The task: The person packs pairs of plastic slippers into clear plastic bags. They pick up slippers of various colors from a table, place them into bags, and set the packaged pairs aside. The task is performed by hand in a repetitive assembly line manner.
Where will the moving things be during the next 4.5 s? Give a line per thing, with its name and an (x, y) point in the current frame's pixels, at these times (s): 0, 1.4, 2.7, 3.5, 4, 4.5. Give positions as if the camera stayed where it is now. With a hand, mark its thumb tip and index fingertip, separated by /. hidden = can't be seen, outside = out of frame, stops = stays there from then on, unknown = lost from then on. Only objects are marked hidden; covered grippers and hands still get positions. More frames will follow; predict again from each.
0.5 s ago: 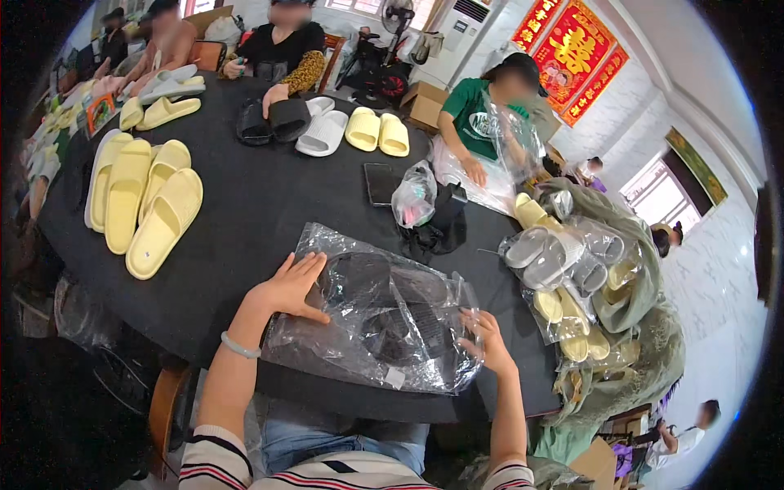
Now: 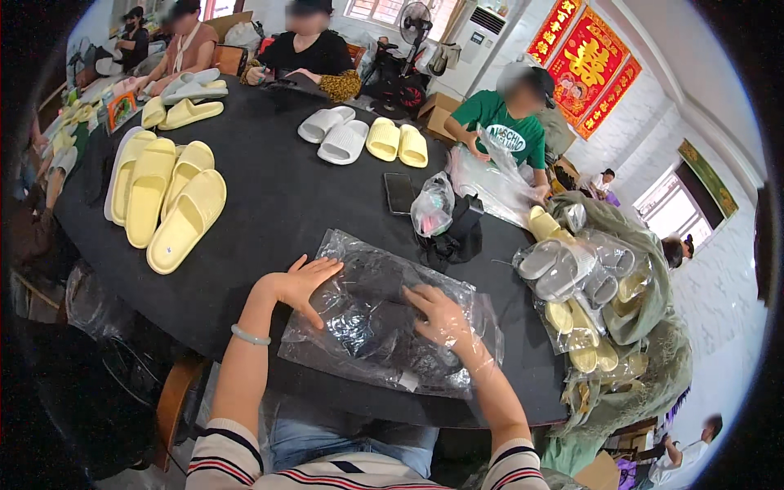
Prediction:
pair of black slippers: (382, 314) (393, 310) (395, 295) (226, 235) (167, 203) (142, 185)
left hand: (315, 335)/(339, 262) (319, 345)/(341, 283) (376, 291)/(367, 265) (234, 241)/(226, 221) (170, 206)/(172, 196) (138, 191)/(140, 183)
right hand: (420, 319)/(408, 291) (406, 304)/(416, 291) (434, 313)/(432, 302) (437, 314)/(434, 303) (444, 318)/(440, 306) (441, 319)/(439, 309)

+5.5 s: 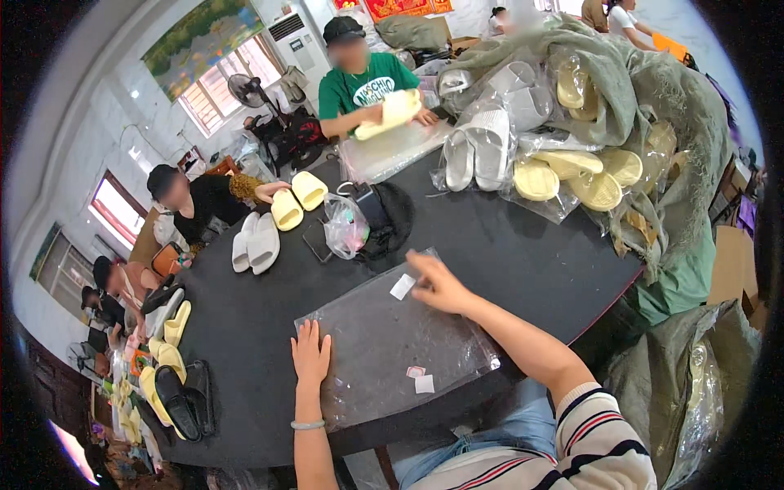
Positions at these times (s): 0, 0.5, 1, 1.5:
bagged pair of gray slippers: (477, 152) (486, 153) (455, 257) (382, 352)
left hand: (329, 337)/(315, 321) (336, 330)/(321, 315) (324, 333)/(317, 321) (311, 332)/(309, 323)
right hand: (420, 288)/(416, 260) (487, 137)/(496, 133) (475, 122)/(441, 109) (433, 307)/(434, 262)

